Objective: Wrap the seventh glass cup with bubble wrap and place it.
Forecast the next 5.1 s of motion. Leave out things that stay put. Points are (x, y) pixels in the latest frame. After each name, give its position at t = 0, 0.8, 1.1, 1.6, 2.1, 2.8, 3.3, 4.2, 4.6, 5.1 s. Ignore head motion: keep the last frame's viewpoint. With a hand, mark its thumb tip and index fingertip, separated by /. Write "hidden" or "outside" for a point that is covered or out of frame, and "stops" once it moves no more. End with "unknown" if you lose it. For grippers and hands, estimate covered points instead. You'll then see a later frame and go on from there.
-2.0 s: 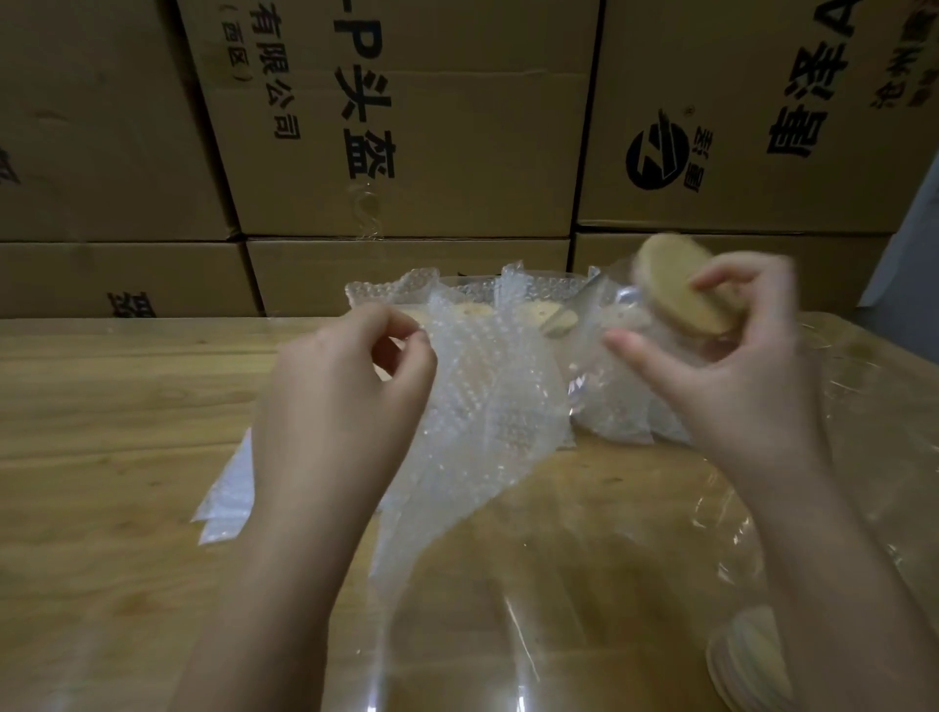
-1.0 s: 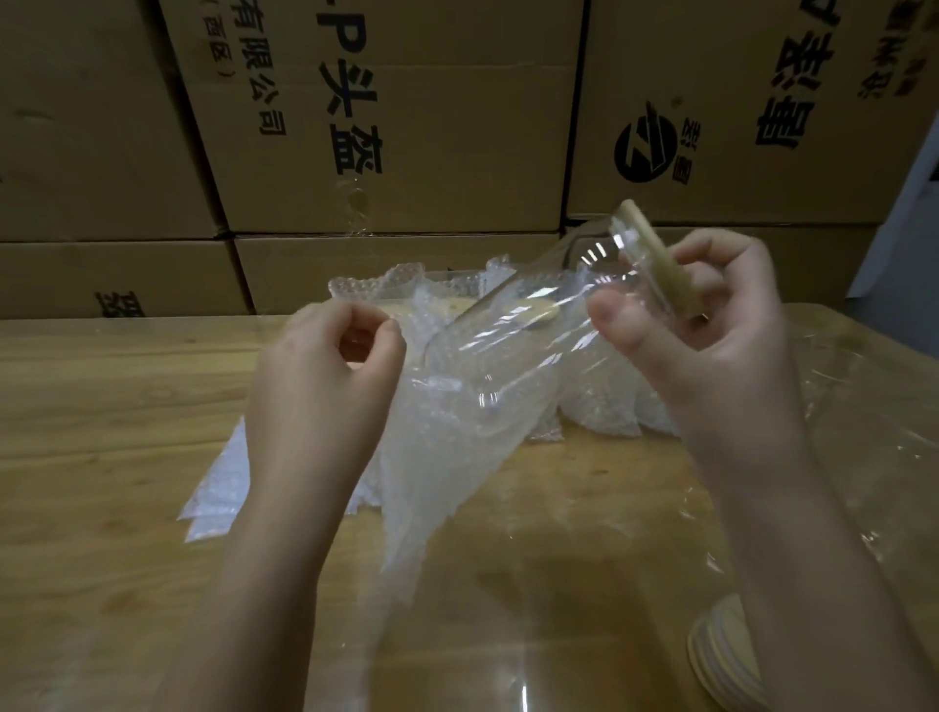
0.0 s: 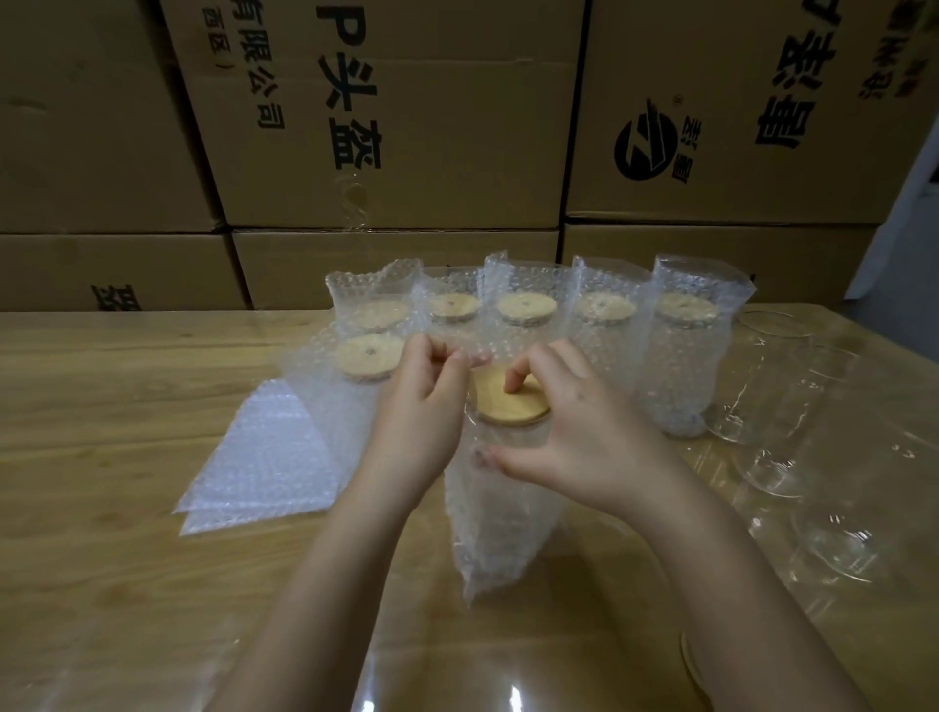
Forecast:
glass cup with wooden lid: (511, 455) (509, 474) (515, 481) (492, 474) (493, 474) (475, 465) (490, 441) (444, 396) (451, 404) (459, 399)
bubble wrap bag: (506, 484) (507, 489) (508, 472) (491, 471) (490, 463) (473, 463) (487, 431) (446, 388) (453, 397) (464, 396)
bubble-wrapped lidded cup: (357, 404) (357, 404) (357, 404) (357, 404) (357, 404) (357, 404) (357, 404) (350, 411) (373, 413) (377, 410)
left hand: (458, 350)/(467, 359) (506, 433)/(508, 427) (471, 408)/(471, 409) (450, 396)/(439, 388) (425, 383)/(414, 385) (489, 459)/(469, 419) (327, 335)/(297, 313) (381, 405)/(353, 337) (409, 431)/(346, 354) (403, 405)/(357, 352)
right hand: (471, 457)/(503, 395) (536, 367)/(515, 359) (566, 329)/(554, 367) (590, 379)/(575, 388) (585, 363)/(585, 372) (483, 505)/(492, 387) (499, 443)/(533, 367) (425, 389)/(496, 329) (437, 412)/(508, 350) (466, 440)/(510, 395)

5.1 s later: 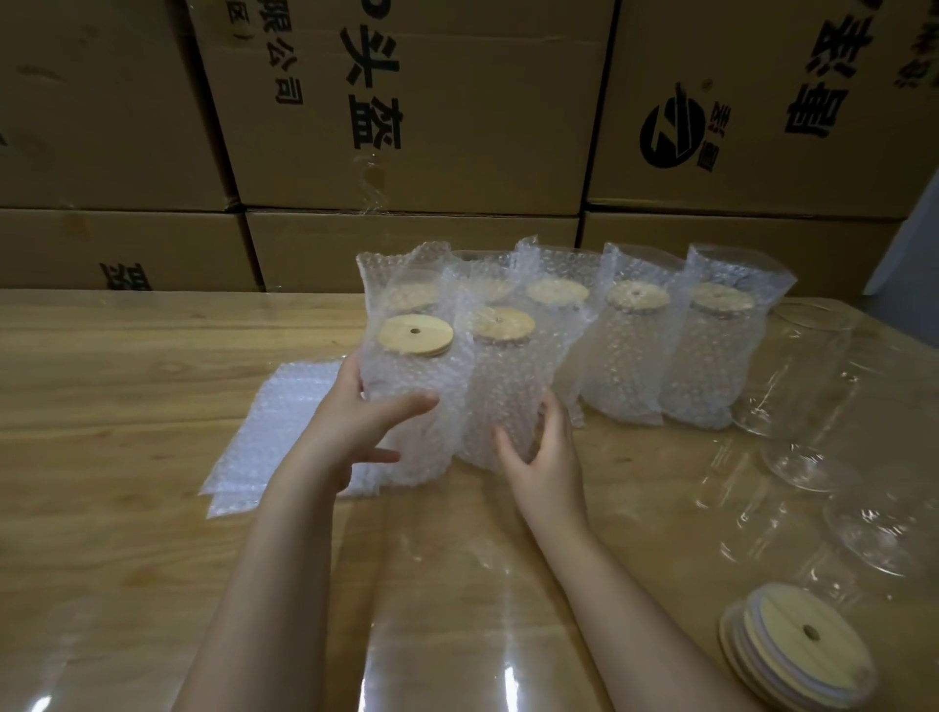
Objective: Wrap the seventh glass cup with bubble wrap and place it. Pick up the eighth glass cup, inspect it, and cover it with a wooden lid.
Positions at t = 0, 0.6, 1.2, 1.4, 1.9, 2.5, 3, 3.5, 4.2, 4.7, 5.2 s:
clear glass cup: (898, 492) (898, 492) (898, 492) (898, 492) (898, 492) (850, 392) (571, 445) (520, 457) (493, 467) (512, 486) (511, 470)
left hand: (437, 390)/(387, 335) (436, 371)/(406, 324) (530, 473)/(538, 485) (507, 478)/(517, 491) (500, 475)/(508, 490) (518, 488)/(525, 500) (534, 472)/(552, 464) (469, 456)/(469, 445) (459, 467)/(438, 442) (474, 473)/(470, 448) (431, 452)/(454, 445)
right hand: (494, 427)/(538, 383) (509, 421)/(531, 396) (525, 447)/(540, 423) (518, 481)/(526, 444) (904, 434)/outside (789, 410)/outside (577, 468)/(666, 404) (551, 497)/(605, 418) (555, 489)/(590, 438) (605, 463)/(607, 417) (634, 472)/(605, 428)

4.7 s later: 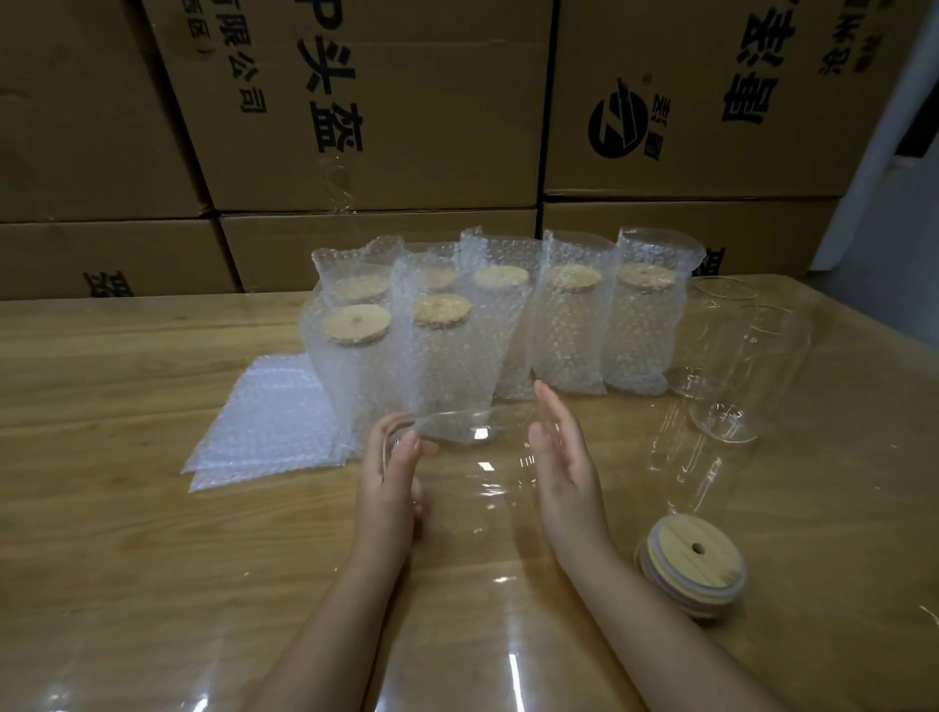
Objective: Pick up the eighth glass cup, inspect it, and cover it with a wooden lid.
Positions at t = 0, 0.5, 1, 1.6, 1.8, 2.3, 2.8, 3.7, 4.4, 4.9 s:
clear glass cup: (464, 452) (460, 436) (451, 439) (478, 449) (468, 444) (454, 427) (481, 464) (516, 446) (522, 433) (531, 423)
left hand: (415, 434)/(418, 417) (380, 419)/(405, 416) (367, 417)/(401, 415) (406, 424)/(419, 413) (388, 421)/(413, 415) (385, 427)/(393, 406) (418, 438)/(427, 419) (520, 472)/(483, 406) (470, 430)/(512, 442) (469, 445)/(505, 449)
right hand: (527, 419)/(534, 382) (542, 421)/(530, 392) (532, 427)/(492, 440) (559, 411)/(523, 422) (552, 410)/(512, 406) (514, 439)/(527, 388) (547, 421)/(525, 400) (578, 414)/(538, 416) (535, 434)/(487, 426) (483, 448)/(558, 380)

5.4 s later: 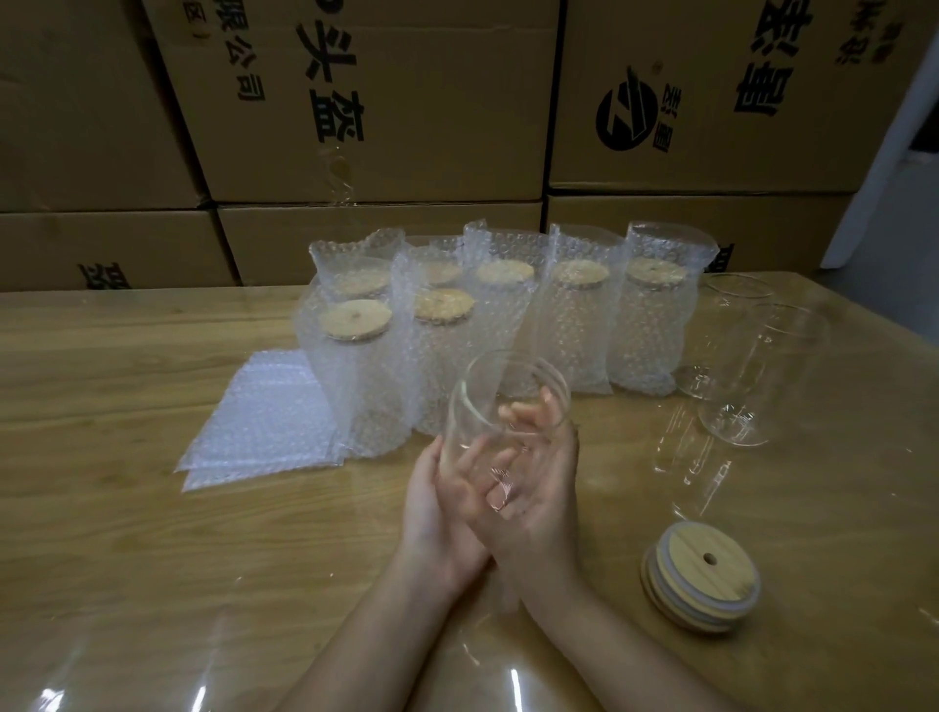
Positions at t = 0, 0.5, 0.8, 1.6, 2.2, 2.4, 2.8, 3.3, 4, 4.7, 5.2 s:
clear glass cup: (506, 430) (523, 441) (509, 450) (484, 470) (502, 487) (514, 487) (559, 455) (534, 481) (493, 429) (487, 449) (488, 445)
round wooden lid with hole: (710, 559) (710, 559) (710, 559) (710, 559) (710, 559) (710, 559) (710, 559) (710, 559) (710, 559) (684, 567) (607, 468)
stack of wooden lids: (698, 586) (698, 586) (698, 586) (698, 586) (698, 586) (698, 586) (698, 586) (698, 586) (698, 586) (670, 587) (609, 503)
left hand: (460, 430)/(507, 427) (469, 426)/(487, 412) (507, 458)/(472, 387) (485, 435)/(439, 367) (494, 447)/(455, 381) (496, 442)/(472, 366) (567, 506)/(549, 413) (516, 468)/(543, 440) (539, 484)/(468, 397) (529, 492)/(476, 416) (534, 492)/(473, 408)
right hand: (450, 479)/(528, 390) (503, 443)/(570, 381) (541, 420)/(549, 376) (494, 453)/(502, 382) (552, 420)/(499, 390) (562, 428)/(490, 419) (610, 426)/(554, 413) (589, 402)/(541, 384) (516, 438)/(493, 442) (672, 634)/(626, 529) (579, 518)/(570, 440)

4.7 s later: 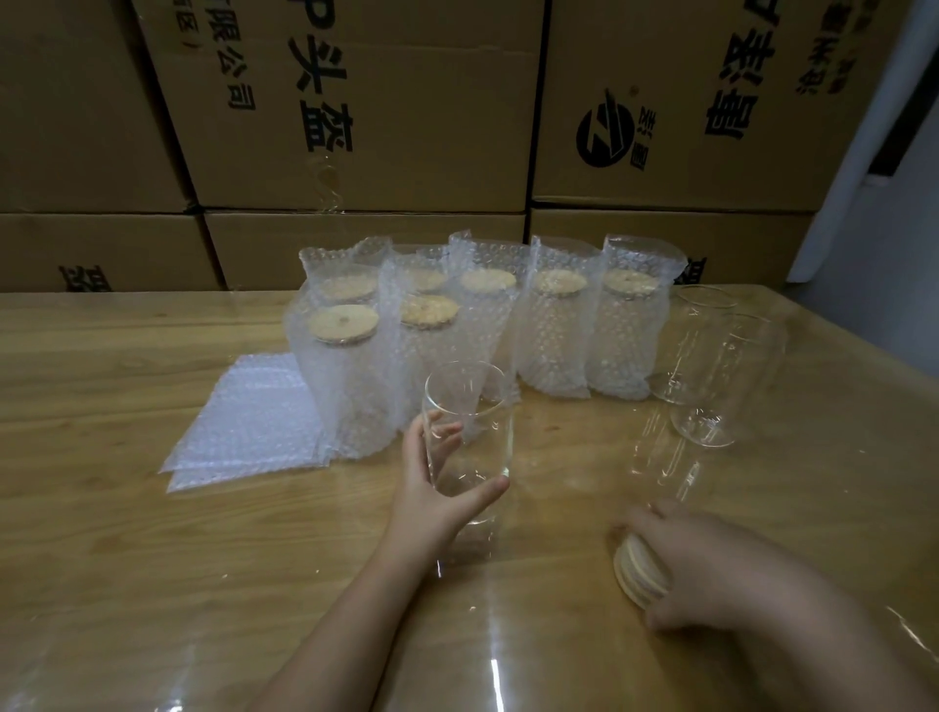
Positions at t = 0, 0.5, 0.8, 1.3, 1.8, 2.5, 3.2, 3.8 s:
round wooden lid with hole: (653, 558) (583, 467) (585, 333) (472, 373) (472, 375) (474, 375) (500, 379) (474, 377)
stack of wooden lids: (640, 577) (584, 500) (591, 493) stops
left hand: (509, 489)/(459, 416) (514, 488)/(457, 409) (514, 484)/(457, 409) (514, 481)/(454, 405) (513, 486)/(457, 409) (522, 381)/(475, 321) (529, 382)/(502, 335) (276, 355)/(320, 364)
right hand: (642, 621)/(601, 525) (557, 515)/(549, 442) (531, 330)/(566, 301) (459, 368)/(471, 351) (484, 371)/(470, 358) (442, 449)/(484, 381) (441, 446)/(480, 387) (448, 437)/(488, 378)

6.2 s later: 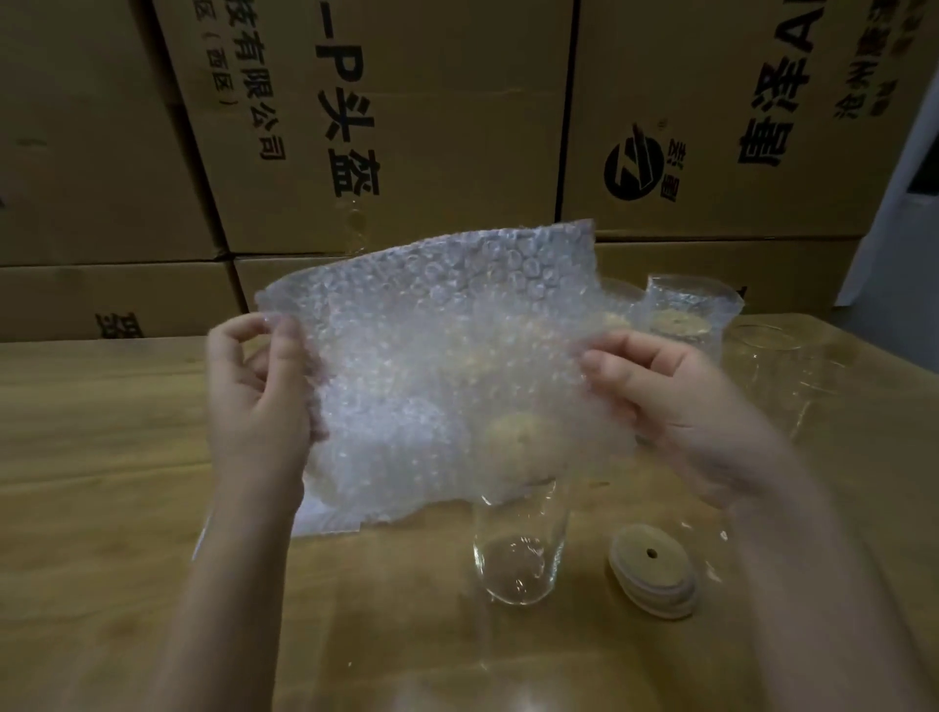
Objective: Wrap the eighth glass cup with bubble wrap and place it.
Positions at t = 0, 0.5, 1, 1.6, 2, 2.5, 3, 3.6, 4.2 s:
bubble wrap bag: (448, 367) (456, 304) (463, 435) (485, 488) (466, 527) (422, 533) (445, 491) (434, 535) (494, 588)
left hand: (275, 312)/(278, 325) (256, 317)/(258, 301) (258, 391)/(276, 365) (413, 444)/(425, 472) (444, 419)/(445, 441) (421, 378)/(392, 380) (381, 422)/(391, 410) (430, 379)/(456, 392) (494, 380)/(488, 405)
right hand: (595, 371)/(565, 354) (635, 312)/(620, 312) (586, 355)/(578, 337) (481, 430)/(468, 403) (433, 451)/(435, 447) (450, 409)/(421, 417) (511, 390)/(484, 376) (441, 432)/(425, 408) (433, 533)/(417, 504)

